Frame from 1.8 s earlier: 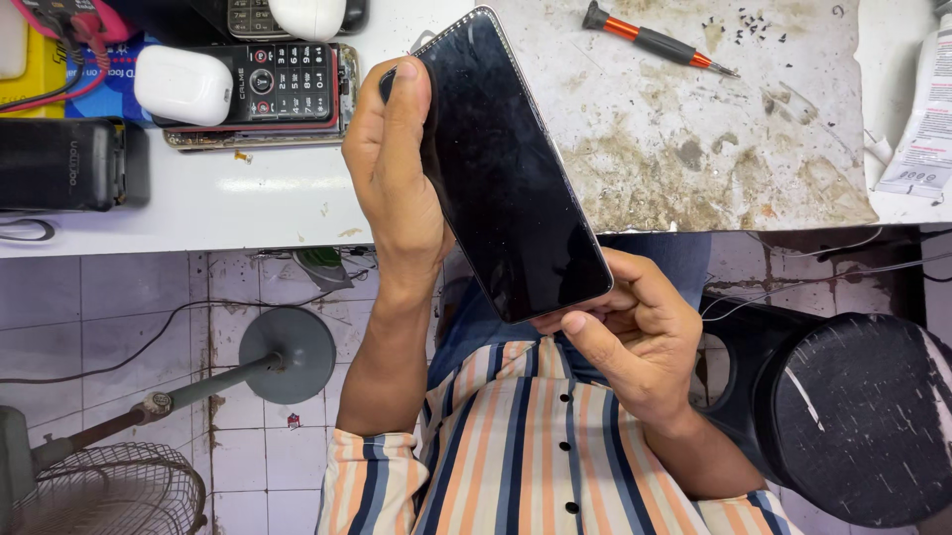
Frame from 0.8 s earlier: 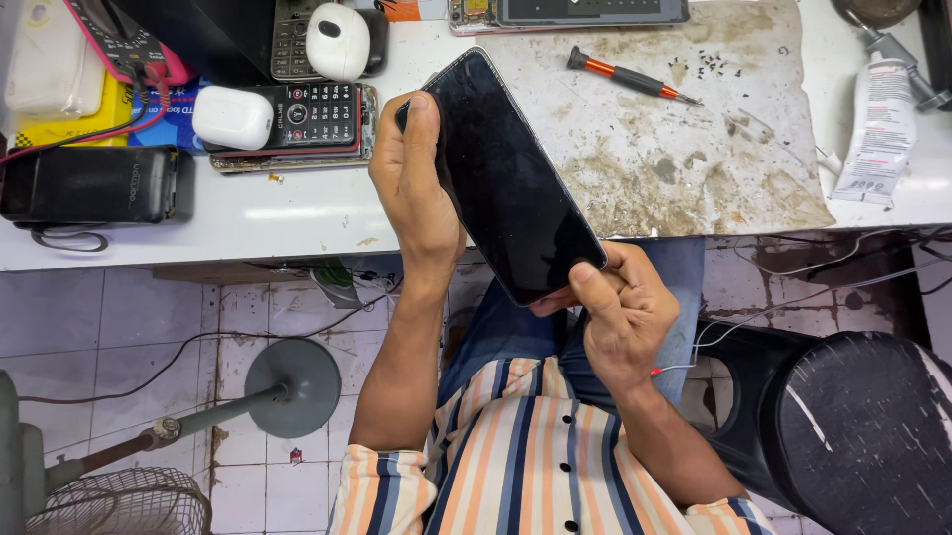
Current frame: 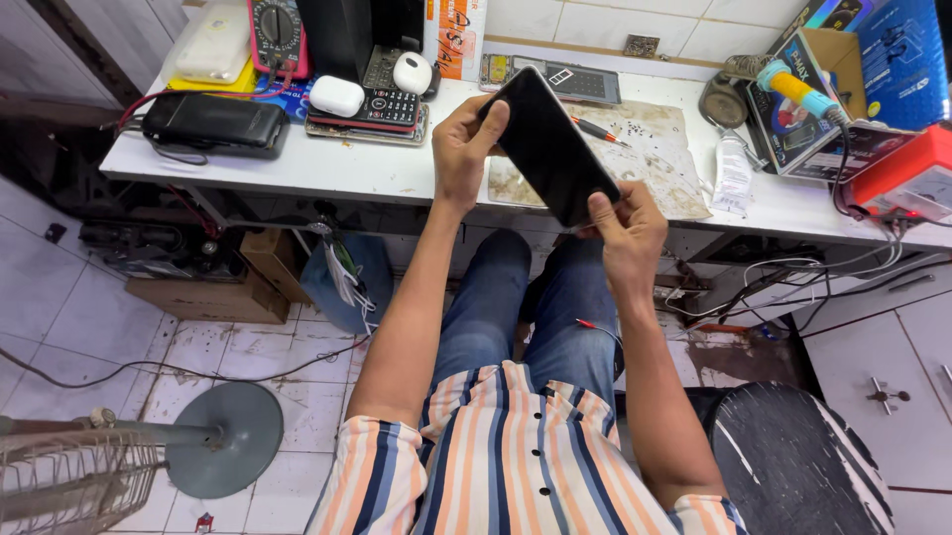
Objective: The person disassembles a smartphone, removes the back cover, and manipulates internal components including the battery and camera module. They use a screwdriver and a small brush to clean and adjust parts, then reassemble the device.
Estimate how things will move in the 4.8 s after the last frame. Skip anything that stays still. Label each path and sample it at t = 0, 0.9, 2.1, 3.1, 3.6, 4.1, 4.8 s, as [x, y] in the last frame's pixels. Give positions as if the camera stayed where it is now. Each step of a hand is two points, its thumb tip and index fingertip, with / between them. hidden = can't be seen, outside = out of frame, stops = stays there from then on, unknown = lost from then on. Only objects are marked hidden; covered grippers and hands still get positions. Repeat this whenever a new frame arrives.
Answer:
left hand: [508, 88]/[520, 80] [490, 160]/[508, 141] [525, 183]/[521, 134] unknown
right hand: [593, 186]/[596, 185] [642, 168]/[624, 152] [666, 122]/[671, 109] [797, 183]/[797, 182] [810, 234]/[813, 228] [863, 66]/[856, 58] [819, 86]/[831, 49]

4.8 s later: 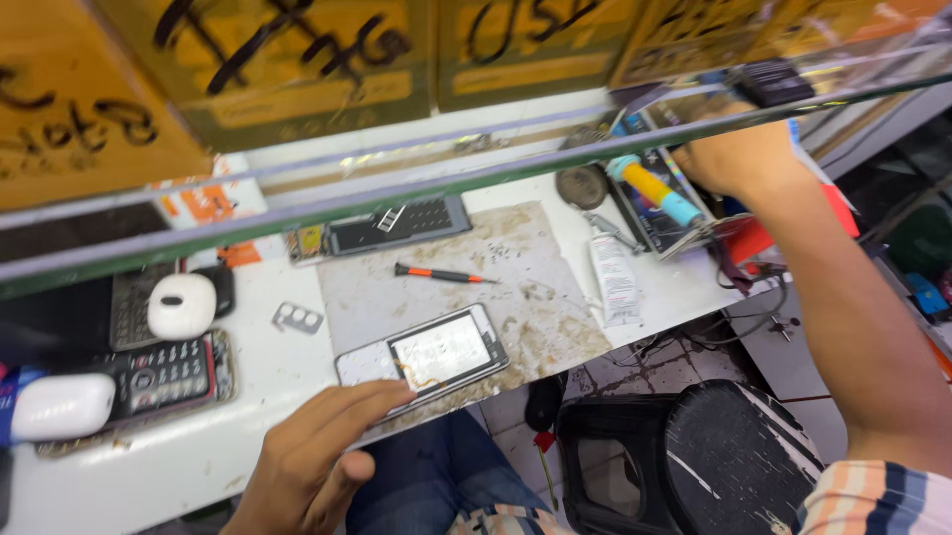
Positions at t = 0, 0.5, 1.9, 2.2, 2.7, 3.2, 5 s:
purple and black precision tool: hidden [650, 248] [500, 358] [496, 377] [513, 406] [460, 375] hidden
left hand: [363, 466]/[396, 397] [390, 419]/[372, 368] [391, 393]/[377, 385] [396, 407]/[375, 403] [400, 407]/[386, 411] [442, 435]/[387, 357] [409, 384]/[403, 342]
right hand: [674, 147]/[674, 104] [641, 246]/[676, 234] [505, 351]/[545, 331] [498, 369]/[541, 344] [537, 391]/[556, 358] [463, 366]/[474, 334] [425, 409]/[432, 381]

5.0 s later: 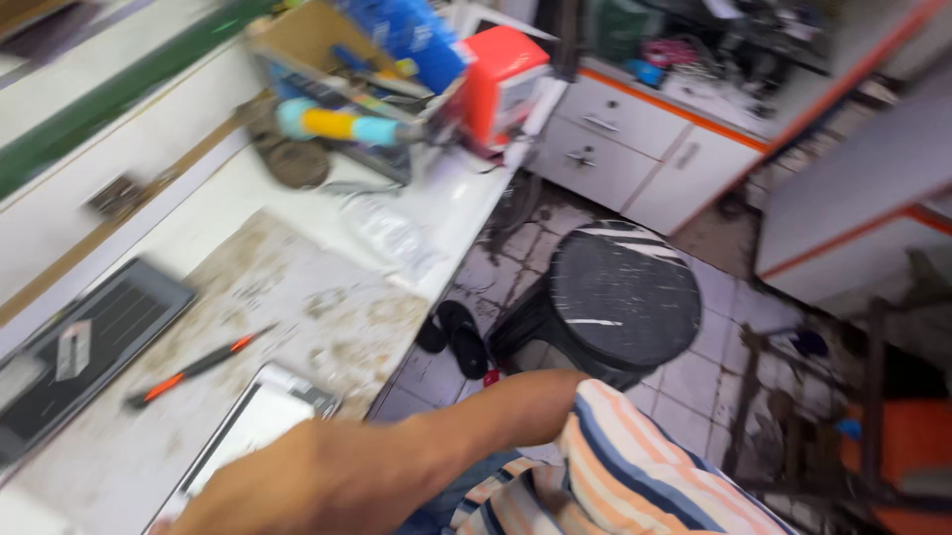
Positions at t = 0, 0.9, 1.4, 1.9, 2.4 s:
purple and black precision tool: hidden [314, 228] [312, 257] [284, 413] [279, 424]
left hand: [247, 491]/[199, 459] [266, 529]/[210, 498] [263, 526]/[203, 500] outside outside
right hand: [258, 515]/[220, 495] [306, 228]/[322, 200] [305, 259]/[329, 226] [269, 405]/[303, 355] [272, 417]/[300, 359]

